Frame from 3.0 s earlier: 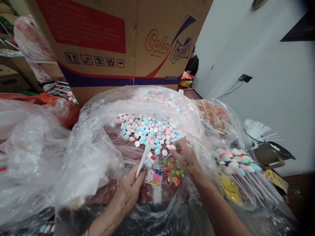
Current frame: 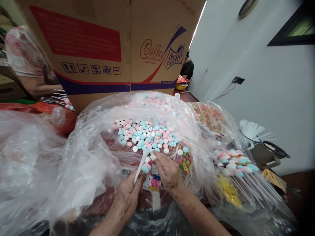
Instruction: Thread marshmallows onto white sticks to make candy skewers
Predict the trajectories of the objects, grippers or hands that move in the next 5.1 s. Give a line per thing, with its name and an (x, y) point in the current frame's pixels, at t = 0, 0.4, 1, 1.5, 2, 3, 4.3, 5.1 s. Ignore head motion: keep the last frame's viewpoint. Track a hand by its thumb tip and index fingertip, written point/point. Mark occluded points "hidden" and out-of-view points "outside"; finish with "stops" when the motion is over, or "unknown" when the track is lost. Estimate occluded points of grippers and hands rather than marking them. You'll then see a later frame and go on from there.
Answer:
bunch of white sticks: (141, 165) (137, 164) (139, 165) (140, 164) (140, 164) (140, 164) (145, 169) (129, 163)
candy skewer stick: (145, 170) (142, 170) (144, 172) (145, 171) (144, 172) (144, 172) (148, 177) (139, 169)
white marshmallow: (153, 157) (149, 159) (152, 159) (153, 159) (153, 159) (153, 159) (155, 167) (145, 157)
right hand: (157, 161)/(149, 151) (168, 152)/(161, 146) (173, 158)/(171, 159) (168, 161)/(166, 164) (167, 161)/(165, 165) (175, 172)/(172, 177) (160, 167)/(156, 164) (162, 153)/(157, 152)

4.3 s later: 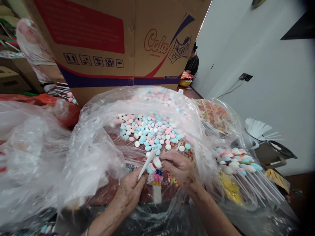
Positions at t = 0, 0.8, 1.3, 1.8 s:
bunch of white sticks: (147, 163) (131, 157) (133, 157) (142, 159)
candy skewer stick: (150, 171) (141, 163) (142, 164) (147, 166)
white marshmallow: (157, 162) (147, 152) (148, 152) (155, 156)
left hand: (147, 173)/(146, 186) (143, 166)/(140, 178) (144, 167)/(141, 177) (145, 171)/(143, 184)
right hand: (162, 162)/(158, 159) (164, 148)/(159, 148) (158, 153)/(154, 152) (168, 144)/(168, 141)

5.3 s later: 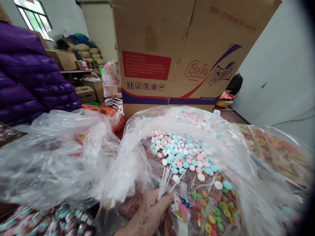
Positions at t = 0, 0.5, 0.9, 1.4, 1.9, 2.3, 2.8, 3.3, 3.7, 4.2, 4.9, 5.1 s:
bunch of white sticks: (164, 183) (162, 177) (158, 175) (158, 175) (159, 176) (160, 177) (168, 179) (170, 181) (170, 182) (169, 180) (167, 179) (166, 179)
candy skewer stick: (176, 183) (170, 184) (169, 180) (169, 179) (170, 179) (172, 179) (179, 182) (180, 184) (180, 185) (177, 184) (175, 186) (176, 183)
blue and white marshmallow: hidden hidden hidden hidden (183, 170) (181, 168) (193, 169) (195, 171) (193, 171) (187, 173) (176, 187) (175, 185)
left hand: (172, 193)/(170, 212) (169, 189)/(173, 196) (167, 186)/(167, 196) (167, 186)/(167, 197) (168, 187)/(167, 198) (169, 188)/(168, 200) (171, 193)/(172, 203) (172, 194)/(172, 206) (171, 194)/(170, 208) (170, 193)/(170, 205) (172, 196)/(170, 205) (171, 194)/(171, 198)

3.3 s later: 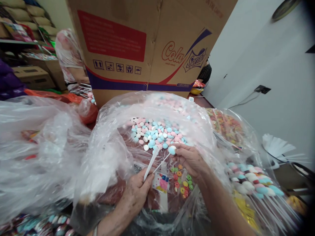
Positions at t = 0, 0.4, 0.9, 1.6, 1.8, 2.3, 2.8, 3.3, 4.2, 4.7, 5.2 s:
bunch of white sticks: (151, 163) (151, 164) (150, 163) (148, 163) (147, 163) (147, 162) (147, 162) (148, 163) (159, 170) (159, 172) (138, 161)
candy skewer stick: (160, 164) (160, 165) (157, 164) (156, 167) (157, 164) (157, 164) (157, 164) (158, 165) (166, 172) (166, 175) (151, 161)
blue and white marshmallow: (172, 150) (171, 151) (165, 153) (156, 167) (155, 166) (156, 166) (156, 165) (156, 166) (163, 174) (164, 177) (150, 163)
orange gummy ring: hidden hidden hidden hidden hidden hidden hidden hidden (180, 162) (170, 173) (154, 157)
left hand: (153, 174)/(153, 184) (152, 174)/(152, 186) (151, 173)/(152, 183) (153, 175)/(152, 183) (152, 174)/(152, 178) (152, 174)/(151, 178) (152, 175)/(152, 181) (152, 175)/(153, 178) (156, 181)/(161, 184) (157, 181)/(164, 182) (148, 171)/(148, 180)
right hand: (173, 150)/(170, 147) (171, 151)/(167, 146) (168, 155)/(162, 148) (165, 167)/(158, 158) (197, 167)/(192, 166) (194, 168)/(188, 170) (177, 167)/(175, 170) (187, 172)/(183, 174) (181, 163)/(182, 161) (170, 174)/(170, 171) (168, 150)/(164, 148)

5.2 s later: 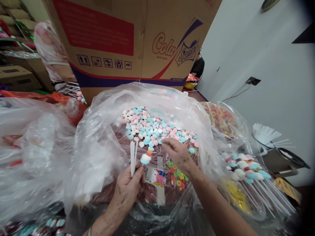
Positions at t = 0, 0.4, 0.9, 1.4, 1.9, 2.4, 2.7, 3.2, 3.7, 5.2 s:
bunch of white sticks: (133, 158) (130, 158) (129, 157) (130, 158) (131, 158) (133, 158) (134, 158) (135, 158) (137, 158) (148, 160)
candy skewer stick: (147, 157) (144, 155) (144, 156) (145, 156) (145, 156) (147, 157) (147, 156) (148, 157) (150, 157) (157, 161)
blue and white marshmallow: (146, 159) (143, 157) (143, 157) (143, 158) (144, 158) (145, 159) (146, 158) (146, 159) (148, 160) (154, 163)
orange gummy ring: (149, 153) (146, 151) (146, 151) (147, 151) (147, 151) (149, 152) (149, 152) (150, 153) (152, 153) (159, 159)
blue marshmallow: hidden hidden hidden hidden hidden hidden hidden hidden (160, 148) (169, 145)
right hand: (163, 145)/(159, 144) (161, 150)/(152, 148) (154, 149)/(149, 149) (167, 150)/(162, 149) (153, 150)/(150, 151) (175, 147)/(171, 147) (168, 147)/(165, 146) (166, 149)/(162, 149) (165, 151)/(160, 150) (171, 146)/(172, 143)

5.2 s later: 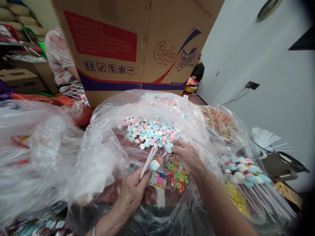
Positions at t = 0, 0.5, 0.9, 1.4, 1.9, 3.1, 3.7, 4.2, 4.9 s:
orange gummy ring: (159, 161) (157, 159) (155, 158) (154, 161) (153, 162) (153, 162) (154, 162) (158, 167) (158, 167)
blue marshmallow: (169, 147) (166, 148) (162, 150) (155, 156) (156, 158) (156, 158) (157, 158) (162, 163) (162, 163)
left hand: (150, 173)/(151, 180) (149, 172)/(150, 180) (149, 171)/(148, 181) (147, 172)/(148, 181) (147, 171)/(144, 183) (147, 172)/(145, 183) (147, 172)/(145, 182) (150, 175)/(152, 181) (151, 175)/(154, 176)
right hand: (170, 148)/(172, 145) (166, 149)/(165, 143) (163, 152)/(159, 144) (158, 159)/(150, 152) (184, 157)/(180, 158) (181, 159)/(176, 160) (173, 160)/(169, 161) (175, 154)/(172, 152) (168, 159)/(167, 155)

